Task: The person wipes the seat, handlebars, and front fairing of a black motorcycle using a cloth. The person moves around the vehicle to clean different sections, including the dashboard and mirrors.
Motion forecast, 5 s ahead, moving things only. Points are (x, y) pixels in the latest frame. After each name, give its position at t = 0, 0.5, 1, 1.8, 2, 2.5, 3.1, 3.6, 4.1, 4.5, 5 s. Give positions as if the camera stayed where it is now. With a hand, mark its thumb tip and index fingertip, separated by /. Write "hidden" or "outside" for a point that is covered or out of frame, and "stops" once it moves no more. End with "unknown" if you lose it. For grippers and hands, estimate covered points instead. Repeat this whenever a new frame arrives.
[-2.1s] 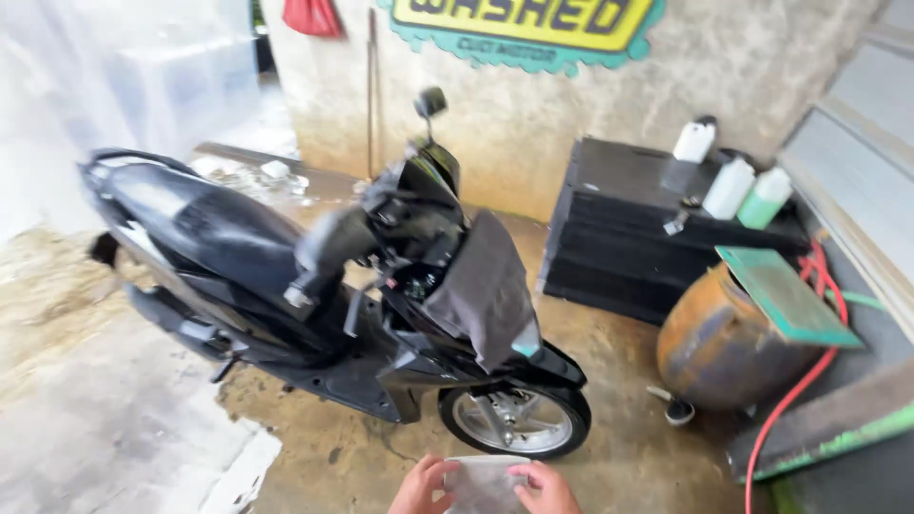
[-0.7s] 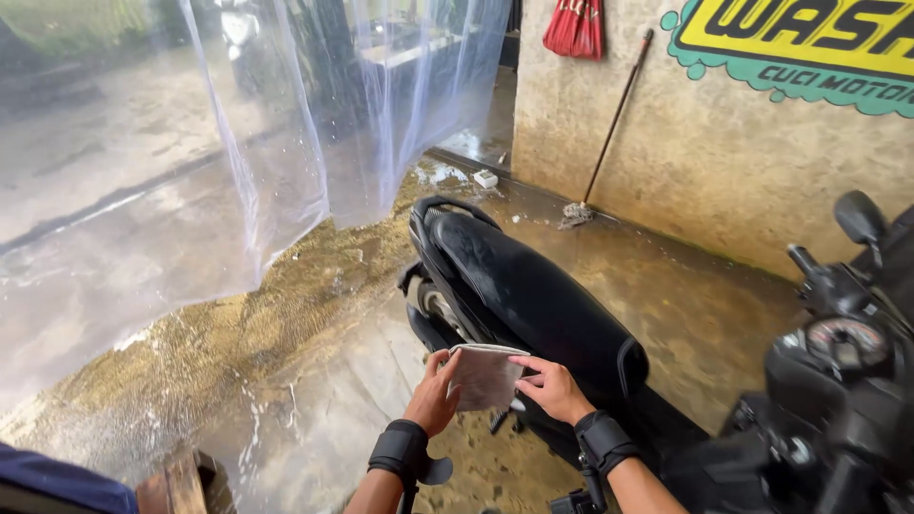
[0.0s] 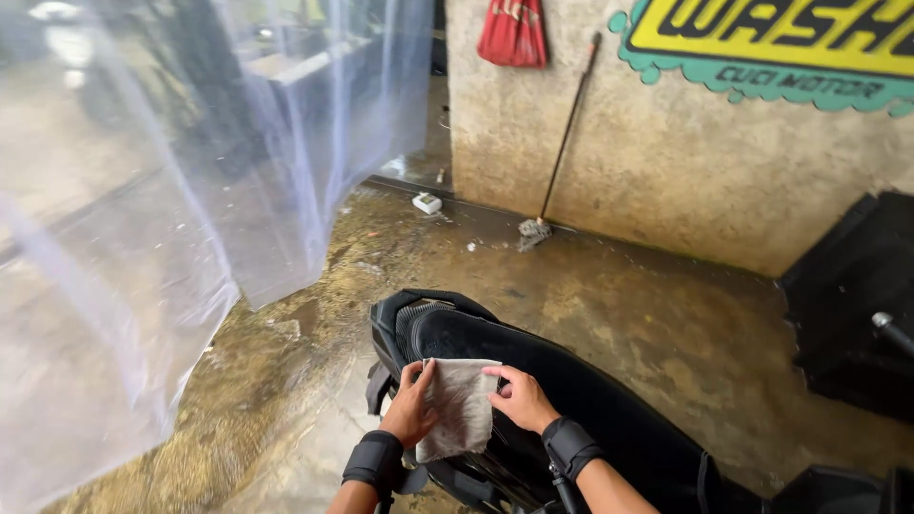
light grey wiping cloth: (458, 407) (472, 361) (474, 355) (477, 352) (483, 357) (481, 358) (481, 363) (480, 367) (476, 374) (479, 381) (521, 424)
left hand: (433, 415)/(433, 360) (452, 346)/(461, 312) (465, 367)/(465, 328) (473, 394)/(461, 330) (479, 395)/(464, 333) (483, 387)/(460, 340) (476, 397)/(457, 350) (474, 399)/(458, 363) (469, 393)/(455, 366) (478, 407)/(464, 380) (530, 461)/(507, 427)
right hand: (490, 396)/(485, 372) (506, 347)/(513, 327) (462, 357)/(469, 325) (462, 353)/(467, 324) (469, 354)/(471, 329) (470, 358)/(470, 335) (466, 355)/(456, 331) (468, 361)/(458, 333) (474, 373)/(459, 350) (486, 388)/(472, 367) (533, 437)/(518, 416)

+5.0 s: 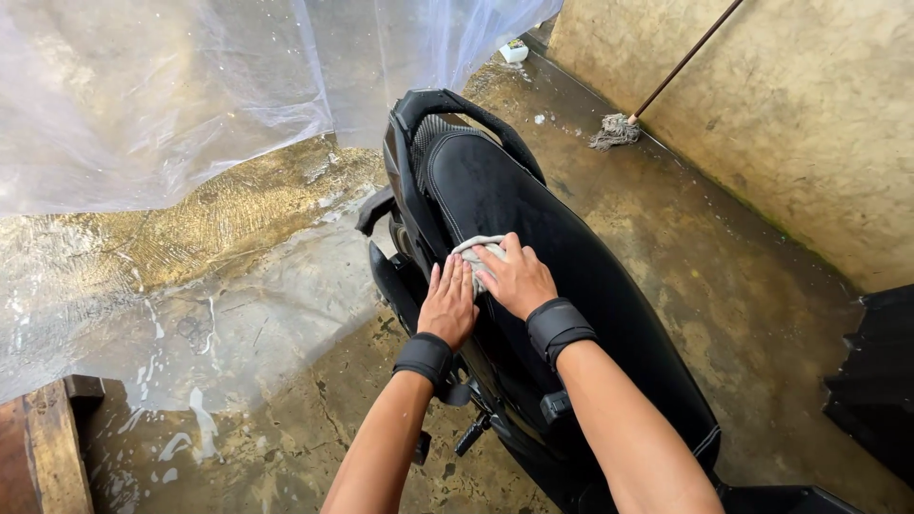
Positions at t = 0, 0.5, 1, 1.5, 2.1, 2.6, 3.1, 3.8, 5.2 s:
light grey wiping cloth: (478, 261) (504, 324) (552, 391) (609, 435) (672, 492) (652, 435) (537, 247) (494, 136) (528, 272)
left hand: (474, 303)/(465, 262) (500, 368)/(490, 324) (546, 430)/(542, 388) (598, 470)/(594, 429) outside/(655, 479) (620, 468)/(628, 423) (502, 282)/(511, 238) (476, 182)/(479, 129) (511, 313)/(512, 278)
right hand: (481, 274)/(476, 248) (511, 340)/(503, 317) (566, 406)/(559, 384) (622, 450)/(613, 424) (685, 501)/(677, 480) (665, 436)/(659, 423) (550, 233)/(544, 217) (502, 155)/(507, 125) (561, 300)/(541, 276)

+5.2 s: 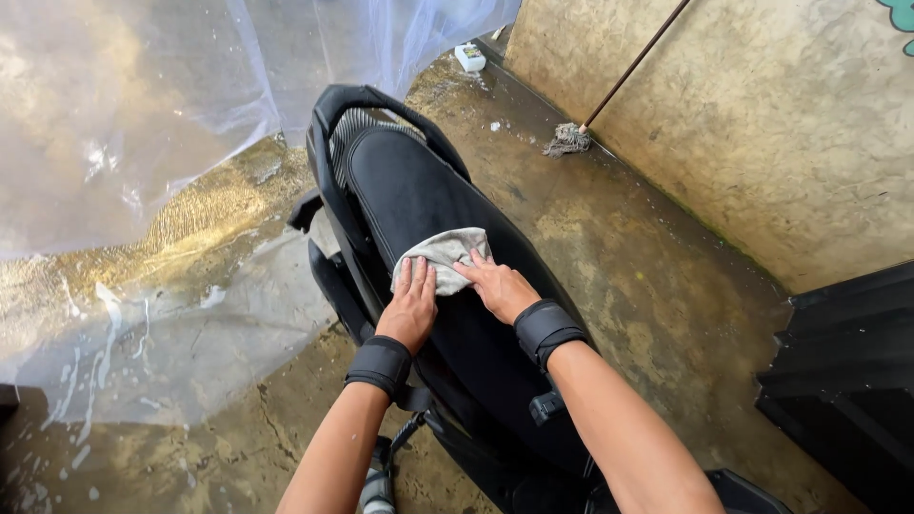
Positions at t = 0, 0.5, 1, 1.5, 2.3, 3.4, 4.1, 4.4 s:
light grey wiping cloth: (444, 260) (472, 352) (516, 402) (561, 456) (543, 310) (460, 199) (500, 268) (516, 314)
left hand: (430, 300)/(430, 267) (468, 405)/(458, 367) (500, 446)/(495, 409) (539, 490)/(545, 455) (504, 337)/(518, 304) (459, 227)/(464, 206) (496, 306)/(501, 282) (510, 352)/(516, 325)
right hand: (475, 285)/(456, 263) (500, 381)/(475, 357) (540, 429)/(524, 410) (584, 482)/(581, 462) (563, 335)/(558, 311) (502, 217)/(477, 196) (548, 285)/(519, 271) (563, 337)/(537, 324)

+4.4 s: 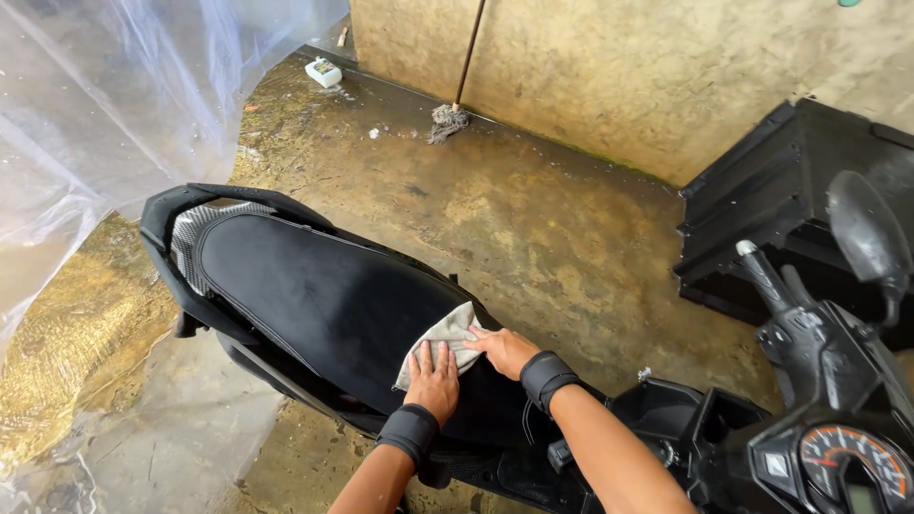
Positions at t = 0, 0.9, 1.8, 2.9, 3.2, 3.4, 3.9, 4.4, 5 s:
light grey wiping cloth: (444, 343) (526, 407) (398, 247) (525, 330) (537, 342) (541, 351) (528, 394) (503, 476) outside
left hand: (452, 379)/(450, 349) (522, 441)/(527, 417) (383, 255)/(385, 253) (523, 349)/(525, 340) (531, 364)/(538, 350) (533, 372)/(541, 358) (507, 406)/(520, 393) (503, 447)/(510, 441) outside
right hand: (492, 351)/(465, 346) (554, 415)/(551, 416) (426, 256)/(406, 242) (562, 365)/(546, 346) (567, 383)/(561, 359) (562, 393)/(561, 369) (543, 440)/(537, 418) (542, 496)/(549, 490) outside

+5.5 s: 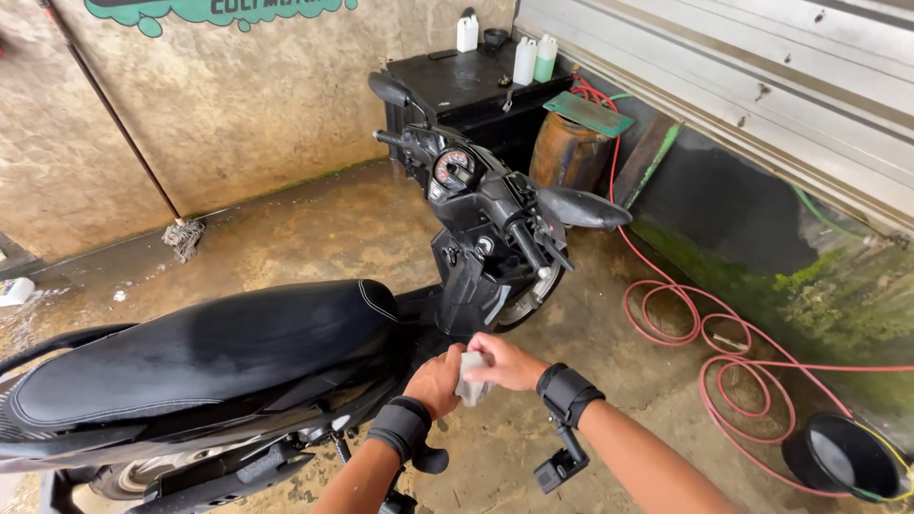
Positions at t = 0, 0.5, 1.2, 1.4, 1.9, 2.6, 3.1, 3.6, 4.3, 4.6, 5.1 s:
light grey wiping cloth: (473, 377) (501, 398) (512, 385) (520, 390) (525, 399) (513, 378) (502, 388) (496, 398) (480, 414) (461, 426) (388, 445)
left hand: (462, 393)/(460, 350) (491, 390)/(496, 378) (504, 380)/(500, 375) (510, 386)/(506, 385) (517, 405)/(514, 400) (494, 380)/(498, 364) (492, 382)/(493, 373) (491, 411)/(486, 406) (476, 431)/(475, 425) (464, 450)/(459, 441) (384, 467)/(372, 432)
right hand: (469, 377)/(473, 360) (498, 412)/(483, 397) (507, 406)/(512, 390) (513, 404)/(522, 390) (530, 403)/(535, 397) (509, 394)/(518, 376) (493, 407)/(503, 394) (502, 402)/(504, 394) (480, 407)/(487, 402) (465, 425)/(472, 418) (404, 459)/(400, 424)

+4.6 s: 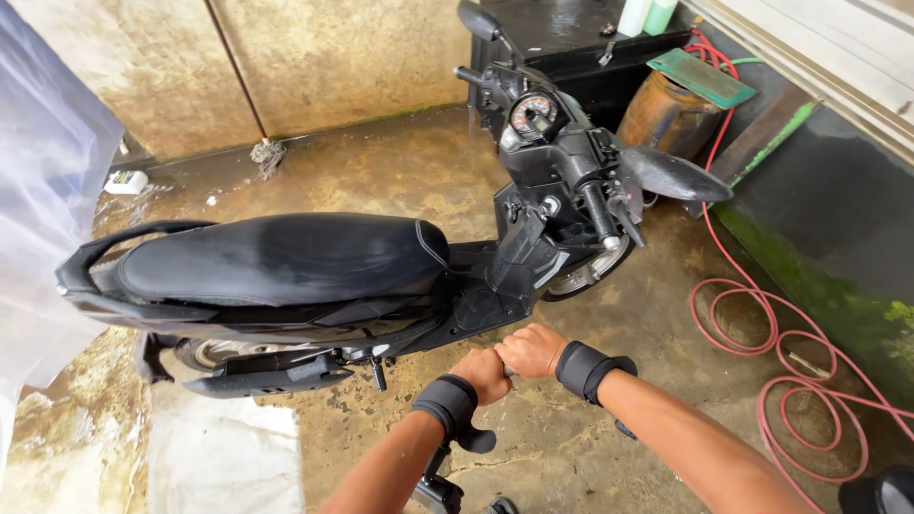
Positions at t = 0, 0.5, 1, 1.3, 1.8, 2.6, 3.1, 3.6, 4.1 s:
light grey wiping cloth: (503, 358) (432, 362) (254, 385) (157, 404) (83, 342) outside (30, 132) (100, 98) (167, 69)
left hand: (503, 380)/(499, 372) (426, 380)/(419, 348) (259, 389)/(238, 362) (165, 394)/(156, 371) (67, 336)/(65, 328) outside outside/(3, 125) (77, 104)/(100, 88) (182, 73)/(198, 64)
right hand: (506, 359)/(514, 354) (444, 378)/(445, 346) (252, 385)/(245, 364) (163, 392)/(168, 375) (82, 322)/(79, 308) (16, 166)/(19, 161) (39, 101)/(50, 103) (103, 74)/(119, 72) (148, 51)/(152, 45)

